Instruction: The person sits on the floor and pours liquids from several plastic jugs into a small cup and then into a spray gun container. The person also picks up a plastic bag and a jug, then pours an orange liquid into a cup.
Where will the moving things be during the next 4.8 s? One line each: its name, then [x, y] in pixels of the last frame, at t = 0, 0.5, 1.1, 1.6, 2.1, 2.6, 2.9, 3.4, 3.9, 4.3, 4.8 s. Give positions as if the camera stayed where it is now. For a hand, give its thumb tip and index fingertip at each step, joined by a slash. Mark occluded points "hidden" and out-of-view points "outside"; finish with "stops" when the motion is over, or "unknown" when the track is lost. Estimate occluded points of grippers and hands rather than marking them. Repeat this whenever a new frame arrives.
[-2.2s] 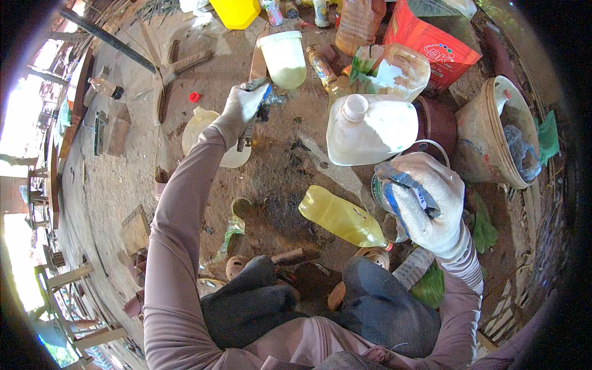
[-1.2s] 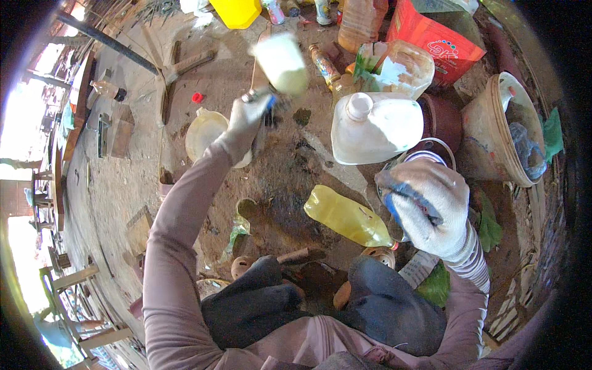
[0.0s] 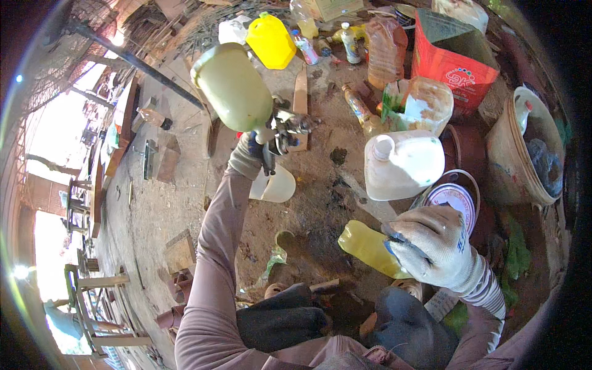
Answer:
spray gun with plastic cup: [250, 106] [261, 105] [284, 104] [331, 108] [349, 130] [351, 148] stops
left hand: [258, 108]/[278, 105] [271, 111]/[293, 103] [286, 119]/[301, 112] [320, 124]/[319, 121] [342, 150]/[327, 141] [342, 186]/[328, 170] [270, 264]/[265, 253] [300, 298]/[298, 294] [309, 289]/[306, 285] [299, 328]/[303, 330] outside
right hand: [392, 247]/[394, 228] [396, 252]/[400, 233] [398, 245]/[402, 227] [401, 237]/[403, 218] [406, 228]/[404, 212] [404, 243]/[400, 228] [384, 258]/[376, 239] [370, 321]/[358, 298] outside outside outside

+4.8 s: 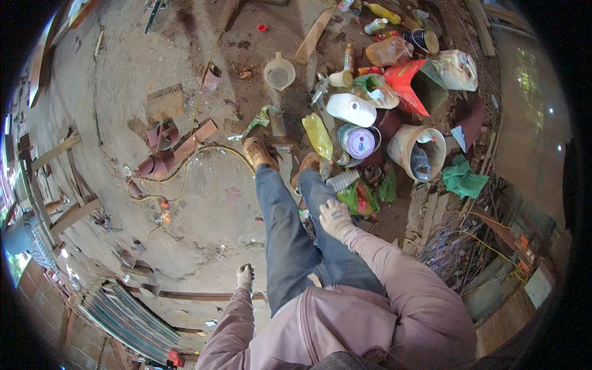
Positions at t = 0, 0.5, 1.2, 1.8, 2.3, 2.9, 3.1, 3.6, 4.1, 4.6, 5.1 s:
left hand: [248, 265]/[250, 264] [254, 278]/[257, 277] [202, 283]/[203, 279] [251, 296]/[252, 292] [260, 307]/[263, 304] [241, 306]/[242, 302] [214, 292]/[216, 289] [184, 298]/[187, 296] [167, 303]/[174, 304] [124, 295]/[123, 293] [127, 270]/[125, 269]
right hand: [321, 216]/[323, 211] [456, 217]/[455, 221] unknown

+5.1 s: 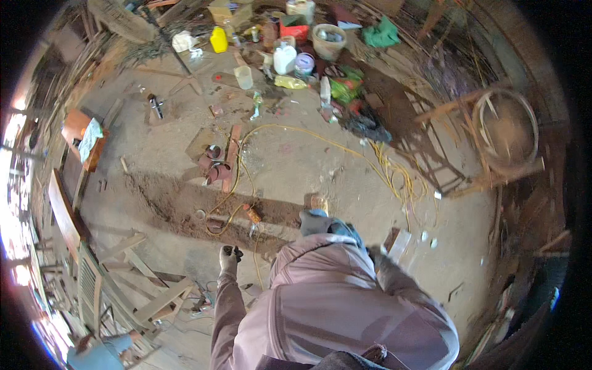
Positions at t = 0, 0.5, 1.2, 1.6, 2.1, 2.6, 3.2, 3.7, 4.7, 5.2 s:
left hand: [237, 247]/[234, 250] [275, 218]/[275, 228] [244, 271]/[242, 275] [226, 236]/[225, 241] [197, 227]/[201, 231] [107, 183]/[113, 182] [103, 157]/[104, 163] [92, 108]/[93, 110] outside outside
right hand: [365, 243]/[365, 251] [375, 188]/[375, 194] [349, 206]/[350, 212] [336, 168]/[338, 173] [239, 71]/[244, 73] [186, 117]/[188, 121] [134, 81]/[138, 81] [137, 90]/[140, 94] [138, 51]/[139, 54] [119, 55]/[118, 58]

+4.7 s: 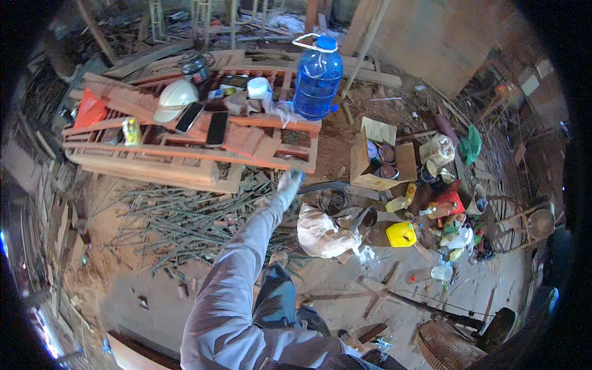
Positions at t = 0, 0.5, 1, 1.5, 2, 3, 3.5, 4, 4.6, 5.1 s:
translucent white mesh bag: [278, 109] [279, 109] [364, 277] [339, 331] outside outside outside outside [430, 348] [448, 327]
left hand: [300, 171]/[301, 172] [284, 112]/[286, 115] [331, 303]/[332, 303] [315, 315]/[312, 312] [333, 367]/[330, 369] outside outside [417, 361]/[415, 362] [418, 345]/[416, 343] [442, 322]/[438, 324]
right hand: [356, 337]/[355, 337] [317, 364]/[313, 366] [348, 313]/[334, 303] [335, 343]/[332, 334] outside outside outside outside outside [474, 303]/[472, 302]

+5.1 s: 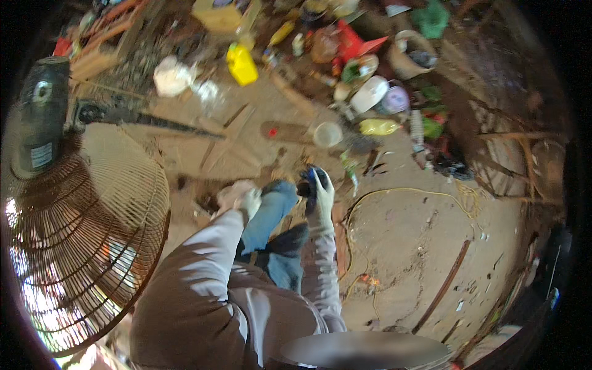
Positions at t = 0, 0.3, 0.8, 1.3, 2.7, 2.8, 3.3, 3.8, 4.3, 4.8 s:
red jug cap: [272, 132] [272, 132] [272, 132] [364, 155] [378, 102] [379, 102] [377, 104] [383, 109] [384, 108] [366, 89]
translucent white mesh bag: [231, 195] [261, 194] [278, 206] [284, 210] [288, 199] [288, 196] [298, 105] [295, 90] [292, 95] [297, 86]
left hand: [258, 197]/[253, 197] [280, 207]/[280, 203] [279, 221]/[279, 214] [291, 222]/[290, 219] [295, 206]/[293, 207] [295, 201]/[292, 202] [294, 96]/[288, 98] [291, 70]/[286, 65] [290, 78]/[288, 77] [296, 72]/[290, 74]
right hand: [314, 173]/[311, 170] [286, 176]/[292, 172] [276, 140]/[268, 134] [362, 161]/[369, 157] [377, 102]/[383, 101] [378, 102]/[384, 102] [378, 106]/[382, 105] [388, 108]/[391, 111] [384, 109]/[389, 110] [327, 63]/[332, 53]

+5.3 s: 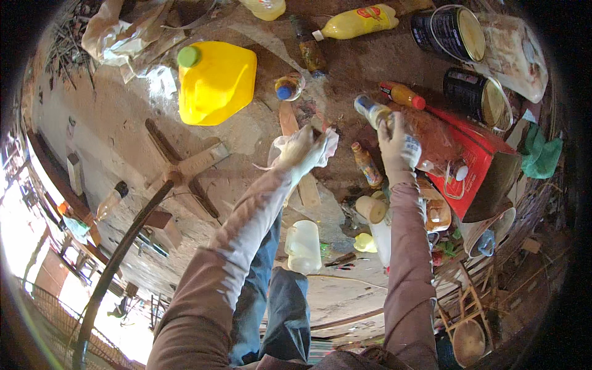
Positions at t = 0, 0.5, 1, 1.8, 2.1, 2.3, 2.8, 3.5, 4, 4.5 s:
translucent white mesh bag: [310, 148] [286, 276] outside [159, 364] [133, 358] [128, 355] [114, 343] [117, 329] stops
red plastic string: [322, 120] [309, 293] outside [140, 364] [134, 361] [133, 358] [116, 348] [112, 329] [119, 333] [124, 330]
left hand: [323, 144]/[316, 137] [309, 301]/[298, 299] outside/[246, 367] [157, 362]/[154, 362] [144, 359]/[138, 361] [134, 357]/[132, 357] [116, 344]/[116, 344] [123, 333]/[123, 332] [124, 335]/[124, 334] [125, 329]/[125, 328]
right hand: [381, 120]/[391, 110] [314, 268]/[315, 269] outside [135, 363]/[138, 362] [129, 358]/[132, 357] [123, 353]/[127, 352] [115, 348]/[112, 346] [90, 318]/[92, 318] [94, 317]/[93, 315] [123, 329]/[123, 329]

